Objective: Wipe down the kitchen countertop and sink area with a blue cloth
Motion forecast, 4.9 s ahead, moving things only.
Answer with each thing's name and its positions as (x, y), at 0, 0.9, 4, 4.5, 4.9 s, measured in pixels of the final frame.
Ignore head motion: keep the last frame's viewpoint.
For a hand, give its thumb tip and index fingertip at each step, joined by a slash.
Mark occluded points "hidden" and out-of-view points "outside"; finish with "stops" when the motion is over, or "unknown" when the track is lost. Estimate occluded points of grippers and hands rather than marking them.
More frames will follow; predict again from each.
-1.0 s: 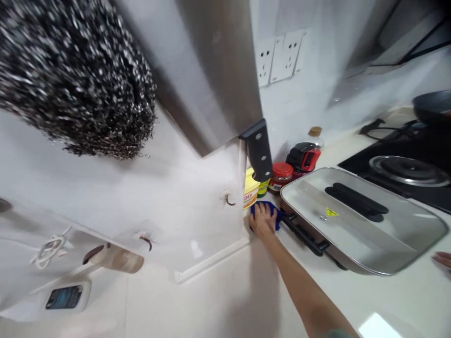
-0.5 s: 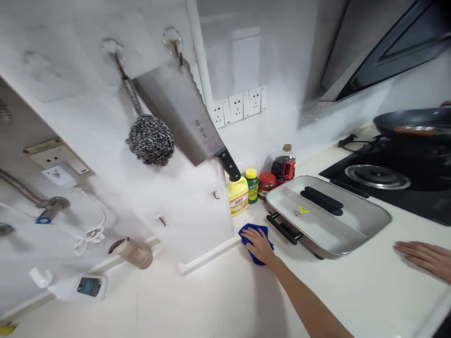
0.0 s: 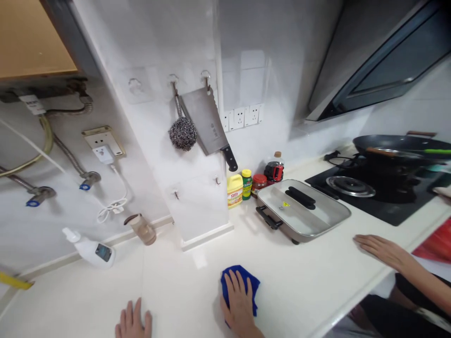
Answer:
blue cloth: (240, 289) (216, 325) (26, 314) (84, 312) (188, 283)
left hand: (144, 314)/(138, 302) outside/(222, 327) (34, 306)/(30, 307) (91, 303)/(89, 300) (194, 283)/(193, 272)
right hand: (223, 297)/(222, 276) (271, 326)/(265, 303) unknown

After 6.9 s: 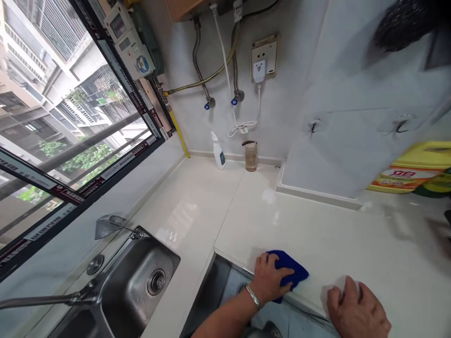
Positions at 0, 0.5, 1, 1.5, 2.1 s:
blue cloth: (284, 272) (186, 259) (196, 277) (206, 225) (321, 280)
left hand: (294, 287)/(294, 271) (188, 257)/(189, 248) (195, 286)/(198, 276) (210, 223)/(206, 219) (326, 289)/(335, 282)

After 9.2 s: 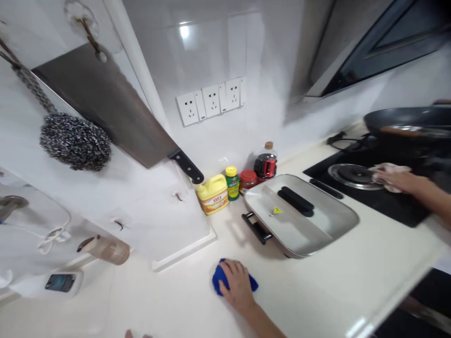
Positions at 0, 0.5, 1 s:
blue cloth: (232, 279) (320, 312) (199, 323)
right hand: (223, 282)/(220, 266) (311, 306)/(315, 286) (185, 327)/(194, 301)

